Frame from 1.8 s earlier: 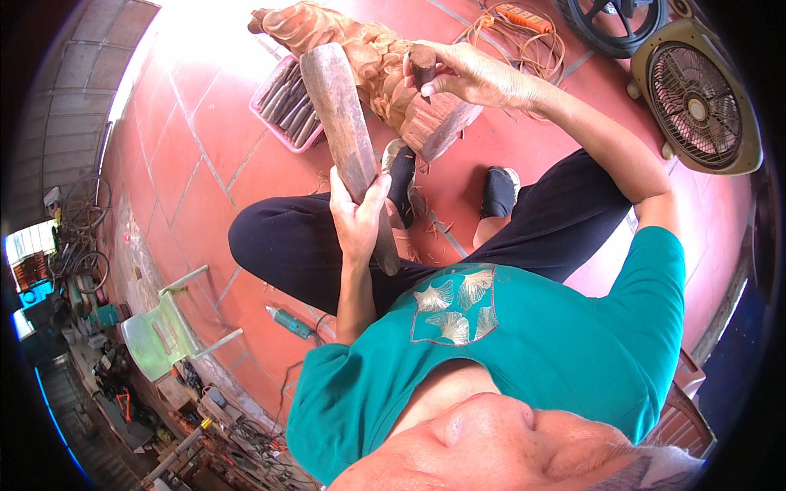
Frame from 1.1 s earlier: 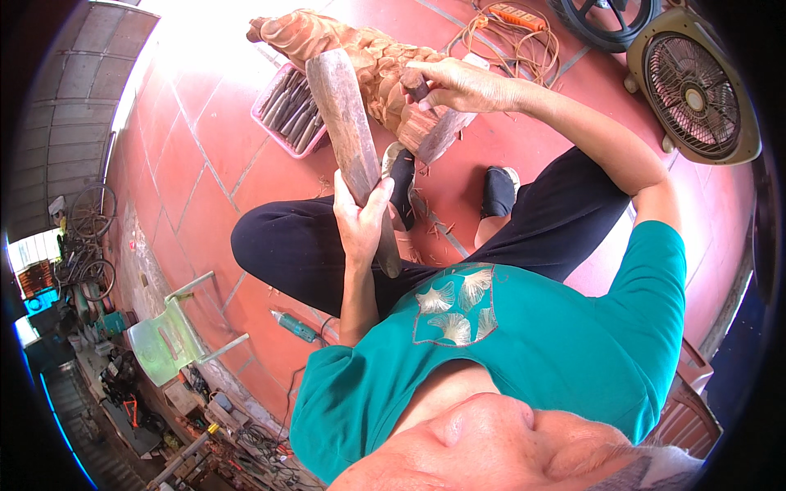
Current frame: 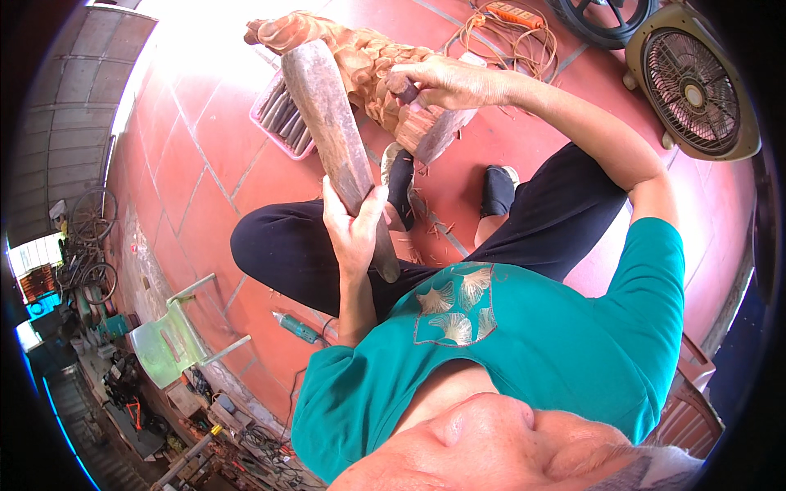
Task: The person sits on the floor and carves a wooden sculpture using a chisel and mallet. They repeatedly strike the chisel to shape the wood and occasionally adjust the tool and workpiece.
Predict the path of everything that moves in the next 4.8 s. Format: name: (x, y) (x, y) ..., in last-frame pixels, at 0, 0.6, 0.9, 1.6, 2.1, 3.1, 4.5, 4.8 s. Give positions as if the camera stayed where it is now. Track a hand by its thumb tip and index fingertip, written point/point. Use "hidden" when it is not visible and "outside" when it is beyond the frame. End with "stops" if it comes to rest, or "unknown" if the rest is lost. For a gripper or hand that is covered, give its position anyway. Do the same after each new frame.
wooden mallet: (336, 141) (303, 149) (344, 140) (312, 149) (337, 148) (346, 151) (399, 151) (336, 144)
dark-handled chisel: (407, 91) (404, 95) (400, 96) (396, 99) (404, 102) (437, 86) (441, 99) (424, 102)
left hand: (376, 185)/(358, 174) (374, 188)/(345, 172) (382, 187)/(364, 177) (379, 185)/(351, 174) (370, 185)/(356, 176) (373, 180)/(361, 175) (410, 193)/(387, 172) (390, 204)/(358, 187)
right hand: (413, 107)/(394, 90) (416, 105)/(392, 92) (410, 113)/(385, 91) (413, 116)/(379, 87) (413, 118)/(395, 95) (446, 96)/(429, 88) (445, 108)/(419, 102) (444, 105)/(417, 101)

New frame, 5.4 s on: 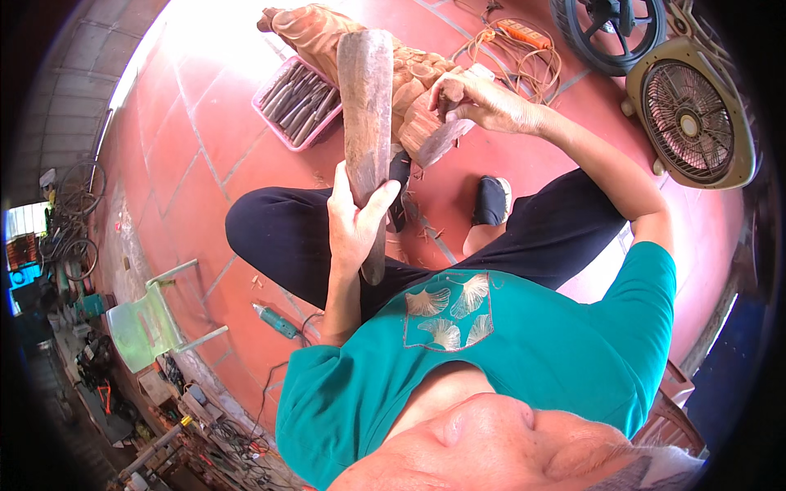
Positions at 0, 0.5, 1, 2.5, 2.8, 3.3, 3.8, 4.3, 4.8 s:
wooden mallet: (367, 137) (339, 127) (345, 121) (361, 130) (358, 127) (392, 134) (382, 129) (349, 126) (358, 128)
dark-handled chisel: (450, 99) (429, 92) (422, 99) (422, 84) (419, 89) (420, 91) (420, 92) (429, 92) (421, 76)
left hand: (392, 182)/(374, 164) (384, 184)/(362, 163) (389, 182)/(365, 164) (381, 168)/(368, 156) (381, 171)/(365, 156) (404, 171)/(386, 148) (396, 164)/(381, 145) (369, 157)/(356, 145) (379, 161)/(361, 141)
right hand: (450, 114)/(455, 106) (437, 103)/(419, 96) (436, 107)/(411, 93) (422, 99)/(412, 84) (431, 95)/(420, 91) (419, 103)/(401, 84) (419, 99)/(403, 82) (432, 104)/(425, 93) (422, 89)/(406, 78)

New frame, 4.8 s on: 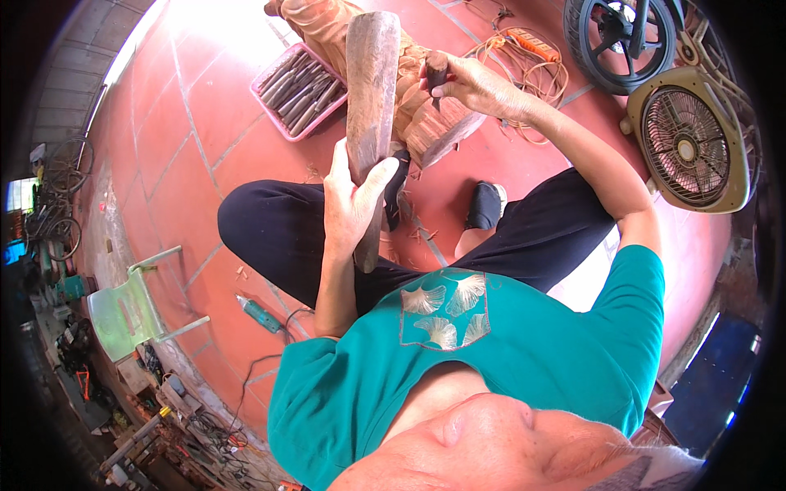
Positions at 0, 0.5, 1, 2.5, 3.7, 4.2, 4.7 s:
wooden mallet: (370, 123) (333, 110) (357, 106) (365, 121) (377, 127) (322, 95) (358, 38)
dark-handled chisel: (436, 76) (425, 86) (421, 89) (424, 80) (413, 81) (450, 87) (487, 48)
left hand: (390, 160)/(371, 136) (376, 169)/(349, 146) (393, 166)/(361, 142) (387, 157)/(368, 138) (391, 157)/(378, 143) (339, 136)/(333, 111) outside
right hand: (435, 89)/(420, 76) (430, 100)/(420, 86) (433, 102)/(412, 85) (430, 91)/(415, 78) (418, 97)/(406, 82) (443, 102)/(434, 84) (464, 53)/(473, 43)

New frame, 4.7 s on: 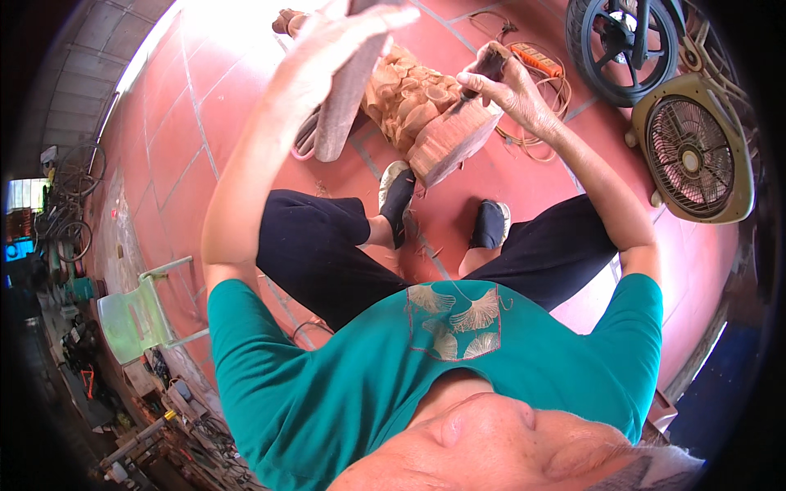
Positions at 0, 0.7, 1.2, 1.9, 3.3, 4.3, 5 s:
wooden mallet: (352, 71) (448, 4) (443, 28) (391, 11) (426, 60) (442, 58) (442, 66)
dark-handled chisel: (483, 71) (475, 79) (457, 86) (452, 87) (455, 90) (458, 98) (474, 106)
left hand: (396, 23)/(395, 14) (455, 40)/outside (430, 70)/(414, 17) (429, 22)/outside (419, 90)/(429, 37) (434, 89)/(444, 35) (430, 95)/(440, 44)
right hand: (459, 78)/(469, 65) (466, 78)/(466, 70) (447, 84)/(450, 73) (438, 90)/(447, 84) (445, 84)/(448, 79) (446, 94)/(453, 88) (471, 96)/(469, 97)

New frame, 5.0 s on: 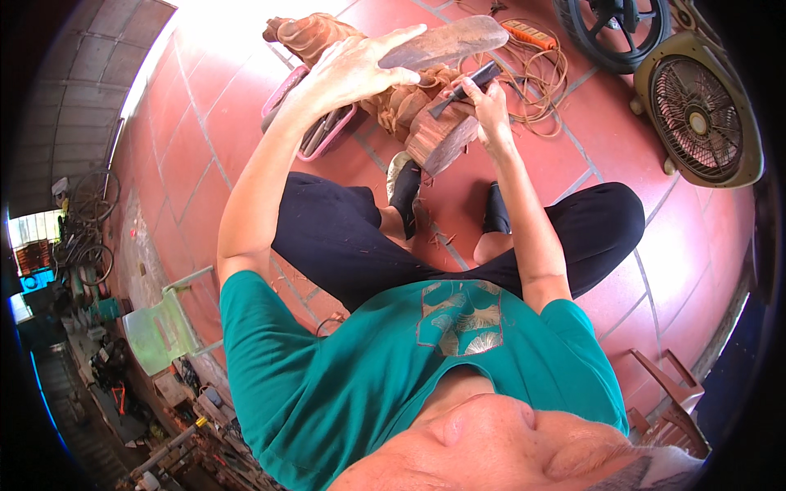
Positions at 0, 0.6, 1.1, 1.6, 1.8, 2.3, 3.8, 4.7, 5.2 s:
wooden mallet: (424, 50) (386, 14) (426, 26) (430, 55) (428, 50) (422, 35) (384, 23) (408, 30) (446, 66)
dark-handled chisel: (468, 87) (464, 85) (454, 85) (462, 87) (473, 91) (472, 94) (464, 87) (466, 88) (451, 105)
left hand: (416, 81)/(419, 29) (414, 31)/outside (424, 57)/(423, 1) (425, 86)/(428, 35) (421, 82)/(423, 30) (418, 67)/(421, 10) (424, 42)/outside (427, 56)/outside (427, 91)/(442, 42)
right hand: (463, 77)/(462, 78) (453, 80)/(456, 74) (441, 87)/(448, 76) (455, 79)/(456, 77) (468, 86)/(472, 78) (469, 88)/(472, 79) (451, 87)/(460, 81) (454, 87)/(461, 83) (448, 90)/(458, 79)

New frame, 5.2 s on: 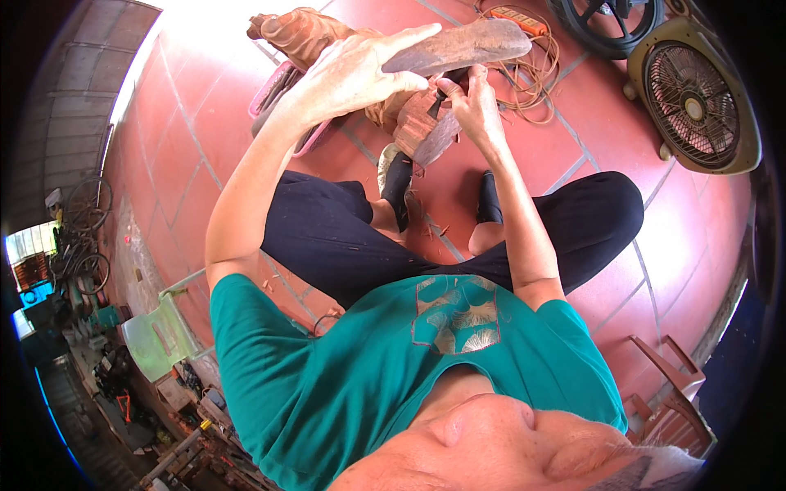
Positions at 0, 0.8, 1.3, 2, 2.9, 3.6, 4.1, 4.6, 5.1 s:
wooden mallet: (436, 53) (356, 5) outside (434, 26) (446, 49) (440, 41) (426, 26) (421, 22) (401, 15)
dark-handled chisel: (443, 93) (459, 77) (456, 74) (476, 84) (464, 87) (477, 85) (471, 82) (467, 80) (461, 75)
left hand: (417, 79)/(432, 29) (414, 25)/outside (423, 26)/outside (427, 57)/(428, 4) (434, 79)/(441, 26) (433, 74)/(436, 20) (418, 61)/(425, 5) (415, 53)/outside (420, 38)/outside
right hand: (439, 77)/(450, 67) (443, 81)/(452, 71) (439, 79)/(451, 69) (466, 82)/(470, 71) (453, 86)/(461, 76) (472, 79)/(474, 74) (461, 83)/(467, 72) (457, 79)/(462, 69) (449, 74)/(455, 69)

